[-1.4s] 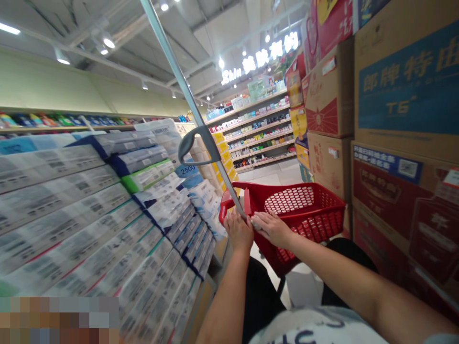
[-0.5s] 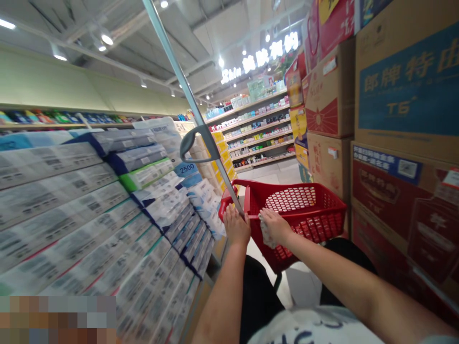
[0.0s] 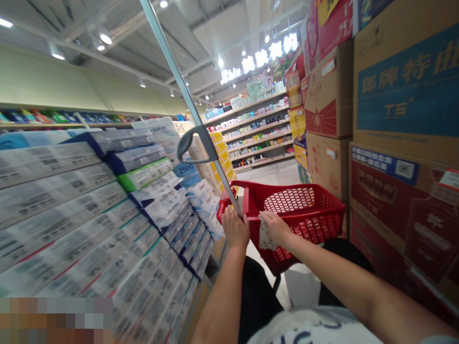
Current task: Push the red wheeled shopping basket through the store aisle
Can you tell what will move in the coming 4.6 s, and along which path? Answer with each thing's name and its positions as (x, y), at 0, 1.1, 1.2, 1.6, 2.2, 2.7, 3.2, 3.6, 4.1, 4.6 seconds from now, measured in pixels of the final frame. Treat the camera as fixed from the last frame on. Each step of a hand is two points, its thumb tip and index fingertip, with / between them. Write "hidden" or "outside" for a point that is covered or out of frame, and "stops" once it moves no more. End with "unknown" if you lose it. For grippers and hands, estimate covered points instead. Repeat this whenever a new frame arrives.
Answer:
small grayish-white cloth: (265, 235) (270, 233) (263, 237) (267, 232) (261, 236) (264, 240) (267, 234) (270, 231) (273, 226) (271, 229)
right hand: (266, 225)/(256, 214) (265, 220)/(258, 216) (258, 222)/(251, 218) (265, 221)/(259, 217) (259, 224)/(254, 222) (261, 224)/(253, 218) unknown

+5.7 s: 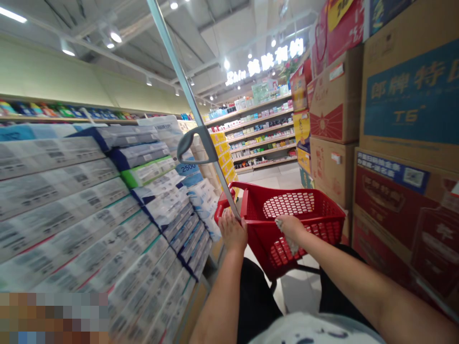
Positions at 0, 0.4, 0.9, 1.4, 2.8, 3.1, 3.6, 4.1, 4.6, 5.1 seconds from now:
small grayish-white cloth: (288, 239) (283, 234) (289, 231) (283, 228) (255, 237) (253, 238) (262, 244) (263, 240) (265, 242) (259, 235)
right hand: (282, 227)/(276, 226) (286, 232)/(277, 221) (290, 224)/(285, 224) (282, 223)/(276, 224) (258, 229)/(252, 217) (255, 228)/(248, 216) (264, 230)/(251, 220) (258, 226)/(249, 225) (264, 228)/(256, 219) (259, 227)/(251, 217)

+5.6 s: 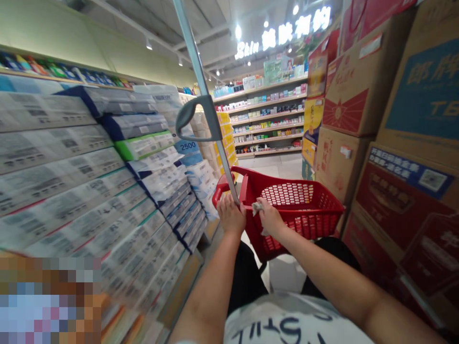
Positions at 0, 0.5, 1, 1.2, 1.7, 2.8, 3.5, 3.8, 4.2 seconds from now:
small grayish-white cloth: (259, 213) (264, 219) (276, 216) (270, 215) (273, 226) (266, 242) (277, 231) (283, 234) (287, 234)
right hand: (263, 211)/(255, 202) (269, 214)/(261, 207) (277, 215)/(271, 207) (277, 217)/(269, 205) (277, 220)/(267, 205) (264, 246)/(259, 246) (278, 232)/(273, 230) (283, 226)/(279, 227) (286, 226)/(282, 229)

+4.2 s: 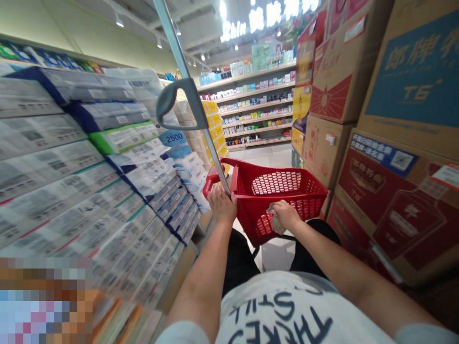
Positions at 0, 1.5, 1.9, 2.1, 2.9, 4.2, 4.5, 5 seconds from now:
small grayish-white cloth: (276, 219) (262, 201) (262, 202) (260, 210) (256, 212) (256, 222) (260, 213) (261, 212)
left hand: (233, 194)/(223, 185) (251, 198)/(250, 196) (251, 199)/(251, 199) stops
right hand: (275, 212)/(272, 214) (270, 213)/(259, 206) (268, 216)/(257, 209) (266, 218)/(254, 214) (257, 221)/(250, 219) (257, 225)/(252, 224) (265, 221)/(257, 220) (267, 217)/(258, 216)

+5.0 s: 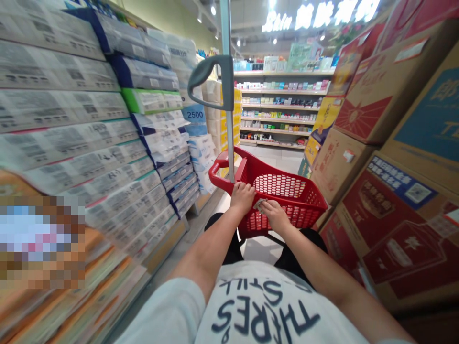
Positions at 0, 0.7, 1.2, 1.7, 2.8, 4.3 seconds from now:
small grayish-white cloth: (260, 205) (258, 204) (261, 206) (259, 205) (264, 205) (260, 196)
right hand: (265, 212)/(257, 209) (263, 212)/(254, 208) (266, 211)/(258, 211) (264, 211)/(258, 210) (269, 211)/(262, 209) (266, 202)/(258, 190)

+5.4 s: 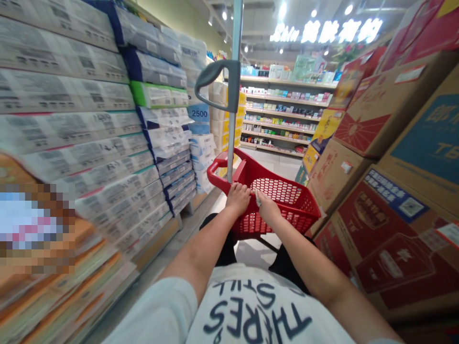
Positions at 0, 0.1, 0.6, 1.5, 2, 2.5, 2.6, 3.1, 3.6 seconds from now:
small grayish-white cloth: (258, 199) (257, 199) (259, 200) (256, 199) (257, 200) (261, 202) (266, 203) (255, 207) (257, 212)
right hand: (261, 206)/(253, 191) (261, 205)/(254, 191) (266, 206)/(258, 194) (261, 206)/(254, 192) (263, 207)/(255, 192) (268, 210)/(258, 195) (270, 211)/(261, 196) (263, 217)/(254, 211) (261, 216)/(255, 212)

